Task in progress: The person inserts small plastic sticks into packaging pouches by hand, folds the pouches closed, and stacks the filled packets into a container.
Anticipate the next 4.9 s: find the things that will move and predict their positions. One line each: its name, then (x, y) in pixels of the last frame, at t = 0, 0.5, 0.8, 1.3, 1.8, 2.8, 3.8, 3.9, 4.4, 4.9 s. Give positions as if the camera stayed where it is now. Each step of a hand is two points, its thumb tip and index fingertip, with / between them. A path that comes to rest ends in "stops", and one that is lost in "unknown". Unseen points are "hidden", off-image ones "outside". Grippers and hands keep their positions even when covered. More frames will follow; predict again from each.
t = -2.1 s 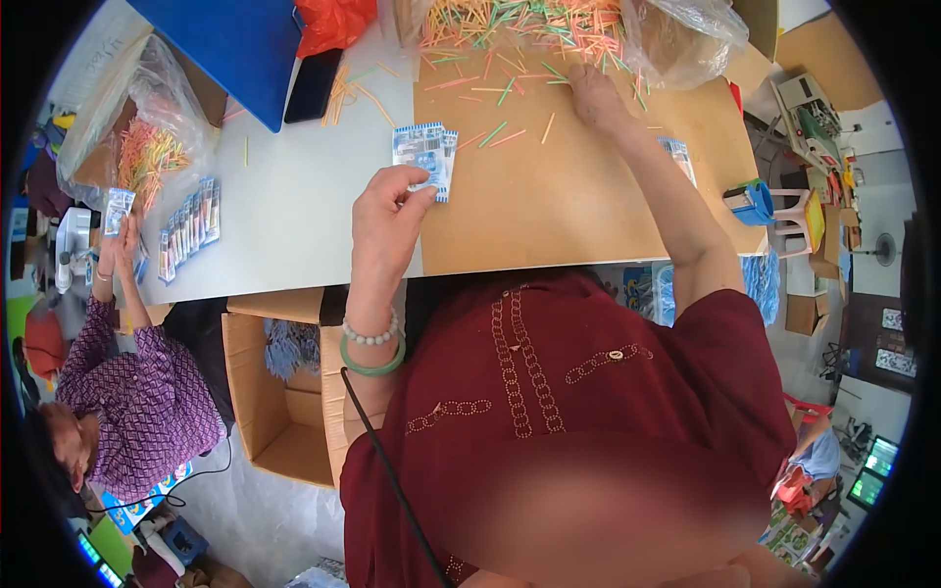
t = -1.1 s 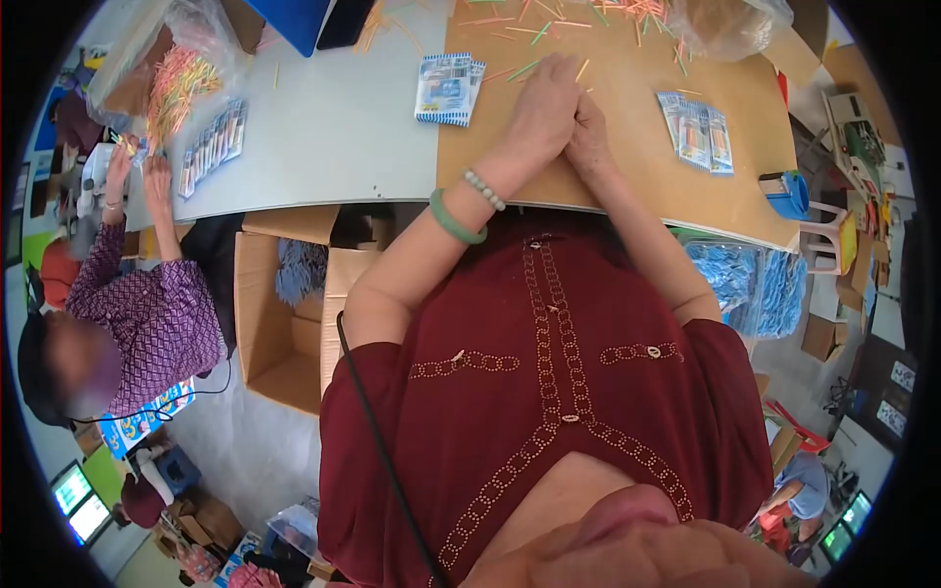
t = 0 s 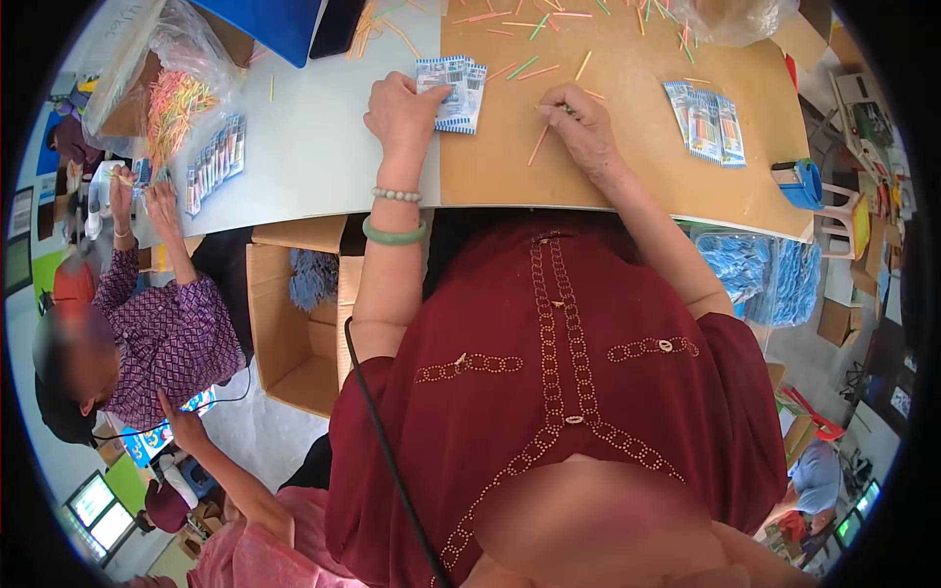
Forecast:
blue and white plastic pouch: (445, 88) (437, 81) (514, 89) (522, 107) (534, 118) (531, 125) (569, 137) (572, 139) (587, 153) (588, 159)
bunch of green and orange sticks: (568, 109) hidden hidden hidden hidden hidden (601, 100) (604, 103) (622, 107) (619, 119)
left hand: (445, 88)/(412, 98) (420, 75)/(413, 86) (509, 75)/(515, 84) (521, 96)/(527, 91) (539, 115)/(546, 108) (536, 120)/(536, 115) (570, 142)/(558, 141) (574, 146)/(564, 146) (582, 157)/(575, 158) (588, 156)/(586, 158)
right hand: (544, 111)/(545, 103) (567, 104)/(557, 94) (544, 76)/(536, 77) (568, 87)/(559, 90) (556, 107)/(547, 108) (557, 122)/(557, 119) (616, 45)/(594, 45) (619, 52)/(596, 53) (650, 62)/(621, 71) (649, 76)/(627, 91)

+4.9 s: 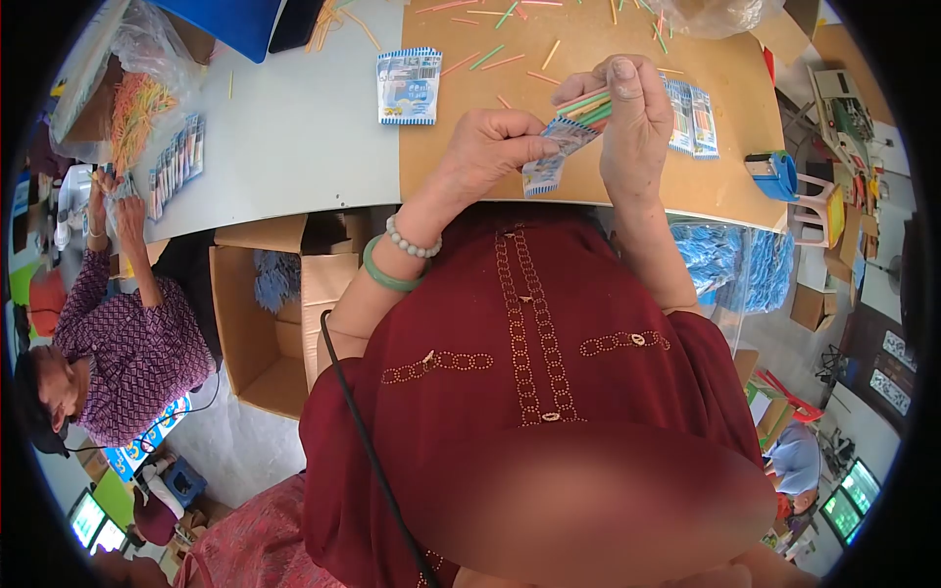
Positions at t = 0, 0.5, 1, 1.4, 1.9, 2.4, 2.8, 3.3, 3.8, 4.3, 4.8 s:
blue and white plastic pouch: (553, 151) (557, 150) (548, 137) (518, 106) (529, 106) (566, 113) (649, 101) (700, 105) (659, 100) stops
bunch of green and orange sticks: (587, 109) (597, 115) (553, 136) (518, 123) (524, 121) (528, 128) (627, 116) hidden hidden hidden hidden
left hand: (553, 148)/(551, 149) (555, 148)/(553, 149) (551, 130)/(553, 130) (512, 98)/(527, 92) (526, 111)/(529, 98) (537, 102)/(541, 92) (530, 73)/(538, 67) (524, 124)/(531, 123) (473, 123)/(473, 119) (487, 145)/(495, 136) (487, 140)/(490, 135)
right hand: (621, 64)/(597, 80) (628, 74)/(612, 81) (574, 78)/(557, 96) (544, 102)/(538, 81) (536, 108)/(531, 94) (535, 123)/(525, 110) (629, 107)/(626, 97) (661, 117)/(671, 107) (632, 102)/(638, 90) (503, 122)/(505, 88) (538, 97)/(523, 81)

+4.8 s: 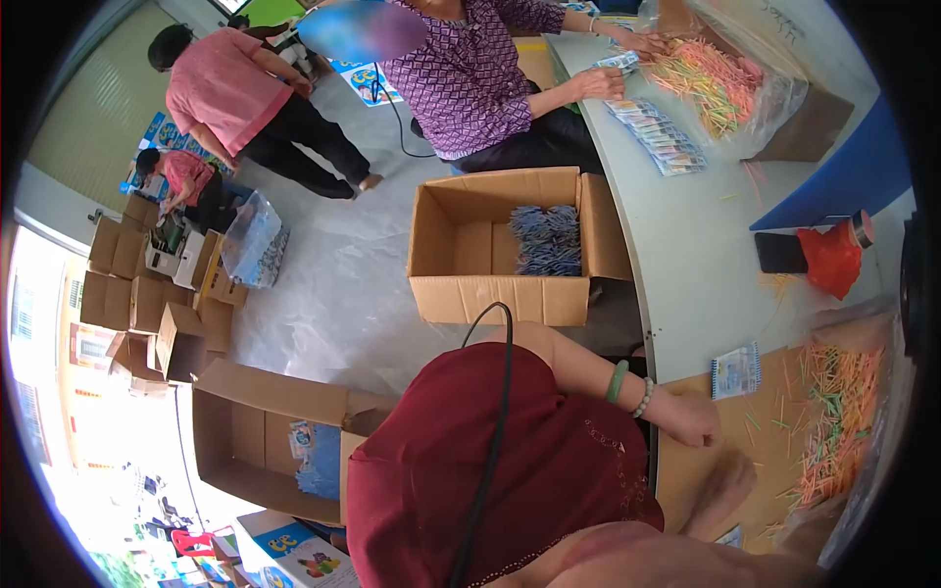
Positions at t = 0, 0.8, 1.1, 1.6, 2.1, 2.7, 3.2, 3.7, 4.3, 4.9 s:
left hand: (697, 443)/(700, 443) (697, 443)/(700, 441) (697, 442)/(698, 441) (696, 440)/(701, 441) (695, 444)/(698, 441) (697, 444)/(698, 440) (699, 442)/(701, 441) (727, 447)/(733, 433) (721, 453)/(718, 440) (723, 455)/(726, 460)
right hand: (722, 467)/(734, 455) (728, 469)/(728, 469) (742, 432)/(749, 424) (746, 430)/(751, 431) (750, 427)/(753, 432) (748, 443)/(749, 434) (745, 445)/(747, 446) (730, 443)/(727, 441) (721, 444)/(721, 434) (709, 450)/(717, 436)

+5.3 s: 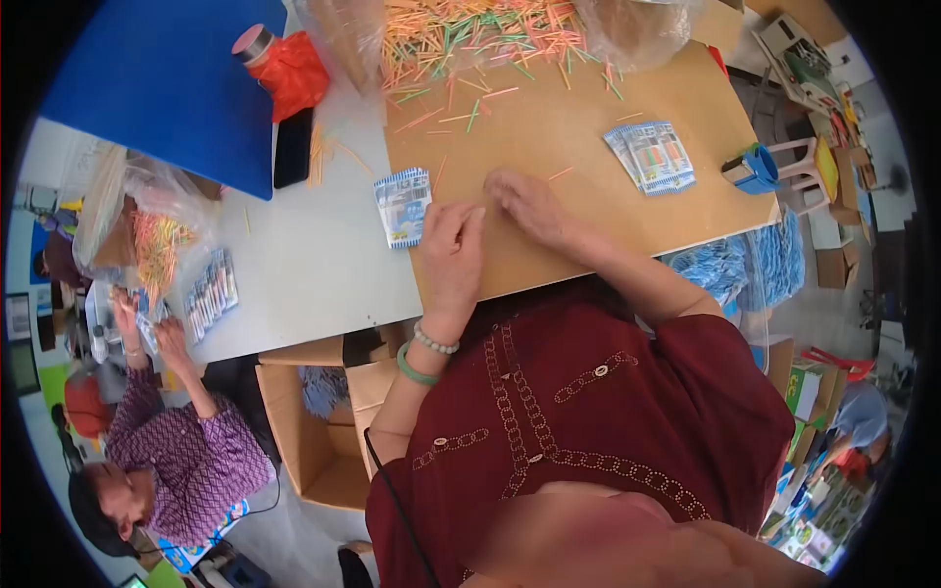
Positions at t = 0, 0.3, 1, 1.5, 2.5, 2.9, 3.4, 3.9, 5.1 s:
blue and white plastic pouch: (404, 207) (404, 207) (404, 207) (404, 207) (404, 207) (404, 207) (406, 208) (393, 200) (464, 218)
bunch of orange and pink sticks: hidden hidden (561, 46) (540, 57) (496, 183) (501, 185) (492, 193) (503, 178) (510, 206)
left hand: (478, 215)/(474, 211) (491, 223)/(487, 220) (490, 217)/(488, 216) (492, 223)/(488, 221) (464, 191)/(459, 173) (501, 220)/(488, 206) (402, 200)/(371, 210) (377, 197)/(369, 208) (458, 212)/(459, 213)
right hand: (497, 196)/(488, 189) (546, 63)/(554, 58) (554, 37)/(561, 24) (533, 53)/(532, 56) (487, 193)/(477, 181) (488, 162)/(492, 167) (487, 184)/(478, 181) (502, 164)/(497, 163) (490, 198)/(484, 202)

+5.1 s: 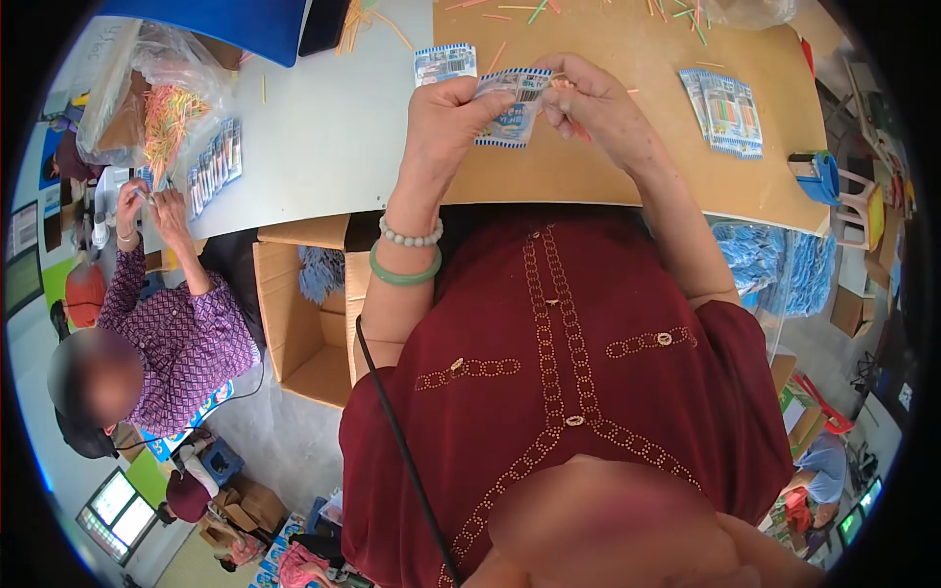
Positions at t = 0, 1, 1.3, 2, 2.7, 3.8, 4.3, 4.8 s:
blue and white plastic pouch: (510, 107) (522, 106) (507, 118) (527, 107) (558, 134) (560, 133) (544, 118) (546, 120)
bunch of orange and pink sticks: (569, 106) (583, 121) (587, 125) (591, 104) (596, 76) (577, 104) hidden hidden
left hand: (505, 99)/(506, 100) (523, 109)/(525, 106) (507, 112)/(505, 115) (522, 113)/(515, 115) (563, 138)/(553, 140) (563, 130)/(560, 125) (547, 109)/(553, 93) (554, 119)/(554, 102)
right hand: (547, 91)/(539, 95) (553, 89)/(560, 107) (564, 87)/(559, 96) (591, 127)/(583, 120) (645, 48)/(633, 48) (588, 85)/(577, 85) (560, 116)/(558, 98) (557, 128)/(548, 106)

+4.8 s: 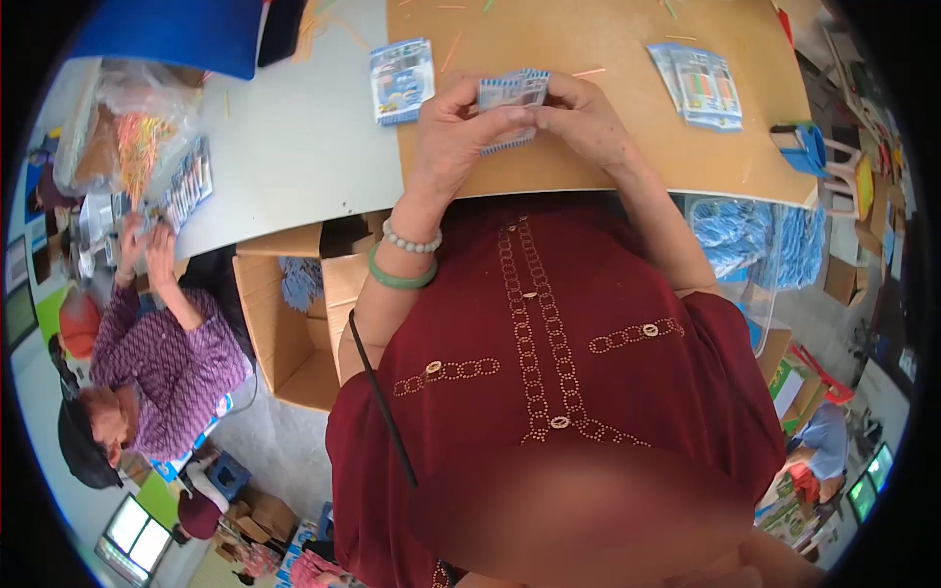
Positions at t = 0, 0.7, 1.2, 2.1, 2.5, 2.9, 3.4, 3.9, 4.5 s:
blue and white plastic pouch: (510, 109) (576, 100) (676, 80) (676, 80) (676, 80) (676, 80) (676, 80) (676, 80) hidden
bunch of orange and pink sticks: hidden (569, 114) (671, 93) (671, 93) (671, 93) (671, 93) hidden hidden hidden
left hand: (516, 108)/(515, 90) (538, 76)/(543, 65) (535, 113)/(532, 108) (506, 34)/(491, 15) (439, 89)/(435, 84) (471, 63)/(469, 62) (453, 43)/(451, 42) (404, 19)/(402, 19) outside
right hand: (522, 117)/(511, 94) (593, 104)/(584, 89) (705, 34)/(713, 32) outside (564, 58)/(572, 49) (510, 33)/(519, 30) outside (474, 10)/outside outside

